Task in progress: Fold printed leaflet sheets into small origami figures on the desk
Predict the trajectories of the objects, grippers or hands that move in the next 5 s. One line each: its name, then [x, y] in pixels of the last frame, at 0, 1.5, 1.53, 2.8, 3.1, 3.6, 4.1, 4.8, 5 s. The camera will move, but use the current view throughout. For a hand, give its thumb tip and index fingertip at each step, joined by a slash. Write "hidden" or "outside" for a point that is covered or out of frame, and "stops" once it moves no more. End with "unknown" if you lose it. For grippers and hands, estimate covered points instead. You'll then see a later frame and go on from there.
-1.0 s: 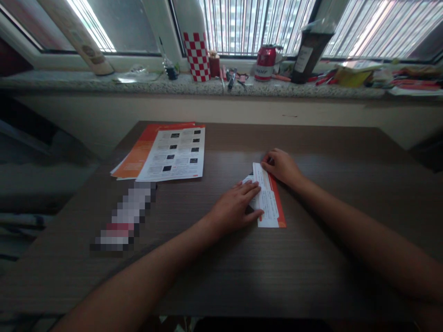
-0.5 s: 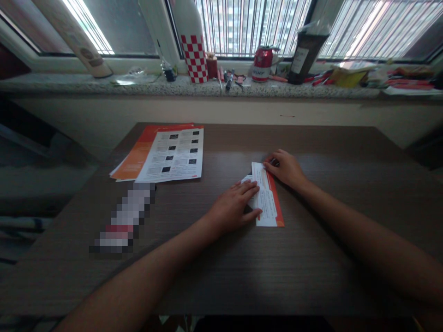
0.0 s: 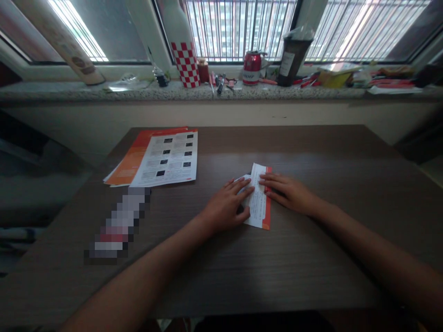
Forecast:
folded white and orange leaflet: [257, 196] [252, 192] [252, 192] [259, 182] [255, 188] [257, 189] [252, 188] [253, 185] [254, 191]
left hand: [248, 210]/[255, 190] [245, 211]/[249, 196] [245, 210]/[249, 196] [231, 175]/[226, 166] [230, 180]/[227, 166] [250, 218]/[263, 206] [251, 225]/[263, 205] [250, 215]/[249, 191] [250, 223]/[251, 196]
right hand: [268, 195]/[258, 184] [275, 206]/[265, 194] [275, 206]/[265, 194] [293, 177]/[290, 177] [281, 183]/[280, 185] [281, 185]/[279, 186] [276, 197]/[266, 188] [269, 212]/[255, 203] [275, 203]/[264, 190]

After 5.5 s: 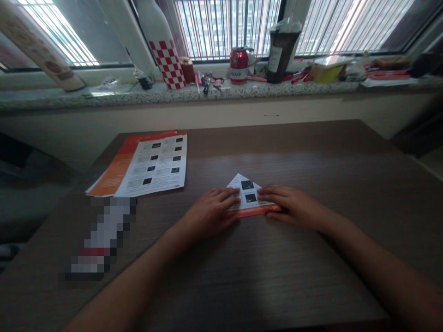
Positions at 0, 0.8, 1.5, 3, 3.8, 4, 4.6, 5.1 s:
folded white and orange leaflet: [247, 196] [247, 193] [248, 192] [247, 201] [251, 205] stops
left hand: [236, 217]/[241, 205] [234, 208]/[239, 202] [235, 200]/[240, 195] [247, 224]/[252, 211] [253, 228]/[256, 209] [253, 229]/[255, 210] [253, 232]/[259, 207] [253, 234]/[258, 206]
right hand: [269, 215]/[257, 201] [268, 201]/[261, 201] [263, 193]/[260, 193] [263, 211]/[249, 202] [265, 214]/[251, 206] [265, 214]/[251, 205] [262, 204]/[251, 192] [260, 198]/[251, 185]

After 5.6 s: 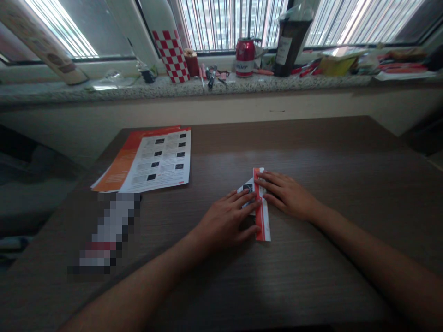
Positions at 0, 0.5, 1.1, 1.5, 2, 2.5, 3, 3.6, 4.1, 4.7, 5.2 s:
left hand: [257, 229]/[264, 203] [256, 228]/[262, 203] [257, 224]/[262, 203] [259, 224]/[262, 203] [259, 225]/[262, 201] [259, 224]/[261, 202] [258, 224]/[261, 202] [257, 225]/[262, 201] [260, 216]/[263, 199] stops
right hand: [265, 197]/[254, 180] [265, 197]/[254, 180] [264, 197]/[254, 181] [264, 197]/[253, 181] [263, 198]/[253, 182] [263, 198]/[253, 181] [263, 198]/[252, 181] [263, 197]/[253, 181] [263, 198]/[253, 181] [267, 190]/[256, 180] [267, 187]/[268, 188]

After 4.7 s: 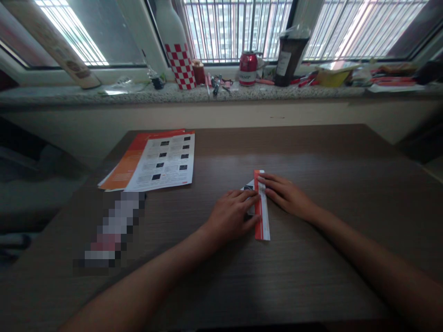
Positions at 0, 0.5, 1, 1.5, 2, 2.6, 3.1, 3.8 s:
right hand: [267, 191]/[257, 182] [266, 189]/[268, 190] [266, 185]/[268, 187] [264, 169]/[266, 171] [263, 176]/[265, 177] [261, 180]/[264, 180] [263, 194]/[265, 193] [268, 220]/[269, 220]

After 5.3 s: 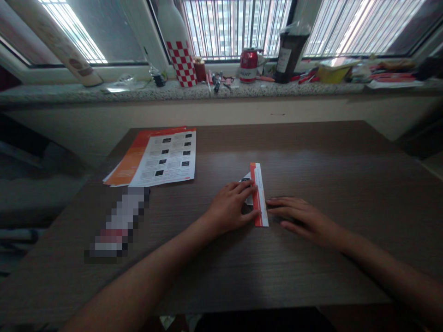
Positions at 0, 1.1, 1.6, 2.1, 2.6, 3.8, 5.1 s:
folded white and orange leaflet: [255, 194] [257, 194] [256, 194] [252, 193] [250, 182] [255, 188] [252, 186]
left hand: [259, 213]/[259, 188] [261, 219]/[259, 189] [259, 218]/[259, 189] [257, 206]/[258, 189] [245, 198]/[247, 187] [245, 194]/[249, 192] [237, 193]/[243, 189]
right hand: [282, 227]/[268, 216] [260, 161]/[263, 163] [261, 166]/[259, 164] [270, 191]/[260, 180] [272, 197]/[264, 191] [272, 194]/[268, 190] [264, 198]/[258, 195]

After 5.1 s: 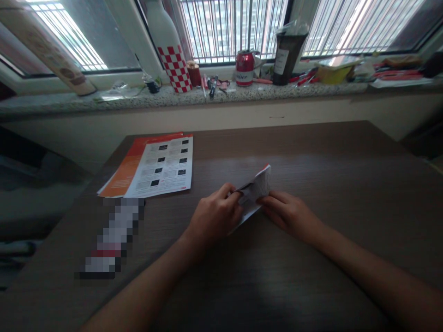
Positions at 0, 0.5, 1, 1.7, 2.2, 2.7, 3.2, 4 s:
folded white and orange leaflet: [251, 196] [249, 198] [252, 198] [251, 201] [252, 200] [253, 201] [254, 205] [255, 207]
left hand: [235, 203]/[242, 199] [235, 200]/[237, 198] [235, 201]/[239, 190] [233, 197]/[240, 194] [234, 201]/[242, 196] [240, 211]/[243, 200] [243, 205]/[247, 199] [249, 203]/[256, 192]
right hand: [264, 209]/[257, 205] [270, 205]/[261, 202] [273, 202]/[262, 197] [270, 199]/[273, 195] [275, 198]/[265, 195] [273, 203]/[265, 198] [271, 208]/[260, 202] [270, 210]/[259, 204]

